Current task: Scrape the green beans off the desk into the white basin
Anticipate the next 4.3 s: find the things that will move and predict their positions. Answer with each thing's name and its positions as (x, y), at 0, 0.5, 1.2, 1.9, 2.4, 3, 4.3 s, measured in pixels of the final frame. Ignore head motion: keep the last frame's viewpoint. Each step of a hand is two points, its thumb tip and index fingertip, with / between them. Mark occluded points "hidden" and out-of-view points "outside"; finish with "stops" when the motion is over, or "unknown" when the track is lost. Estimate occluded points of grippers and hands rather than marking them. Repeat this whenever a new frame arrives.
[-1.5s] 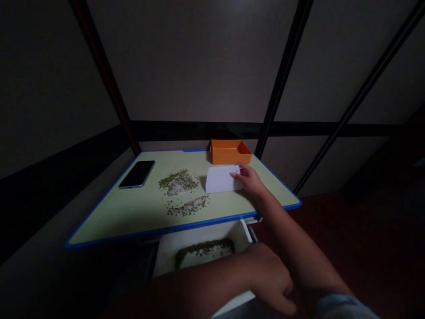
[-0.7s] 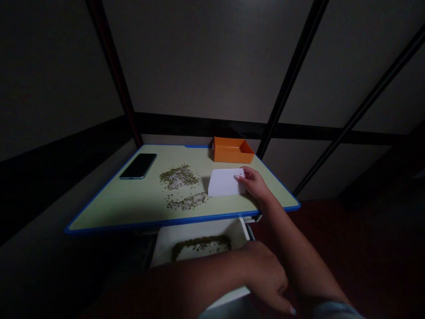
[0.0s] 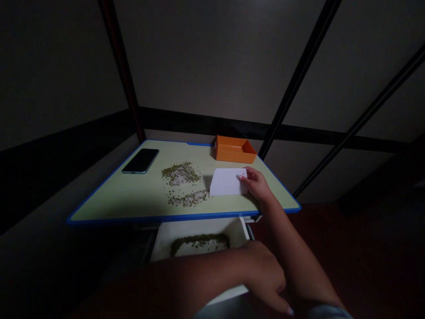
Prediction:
white plastic scraper: (228, 182) (227, 182) (228, 183) (228, 182) (228, 184) (224, 184) (221, 186)

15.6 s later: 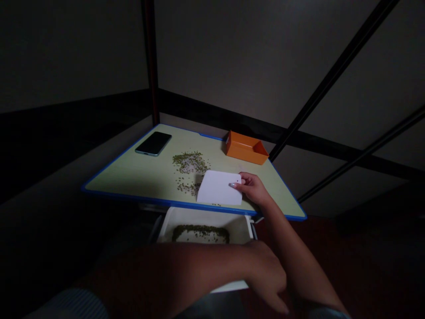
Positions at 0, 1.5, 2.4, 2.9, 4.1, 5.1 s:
white plastic scraper: (220, 188) (224, 188) (222, 190) (218, 187) (237, 173) (235, 178)
right hand: (232, 186)/(237, 186) (234, 183)/(239, 184) (234, 187)/(243, 188) (229, 185)/(237, 185) (247, 169)/(250, 172) (247, 171)/(246, 173)

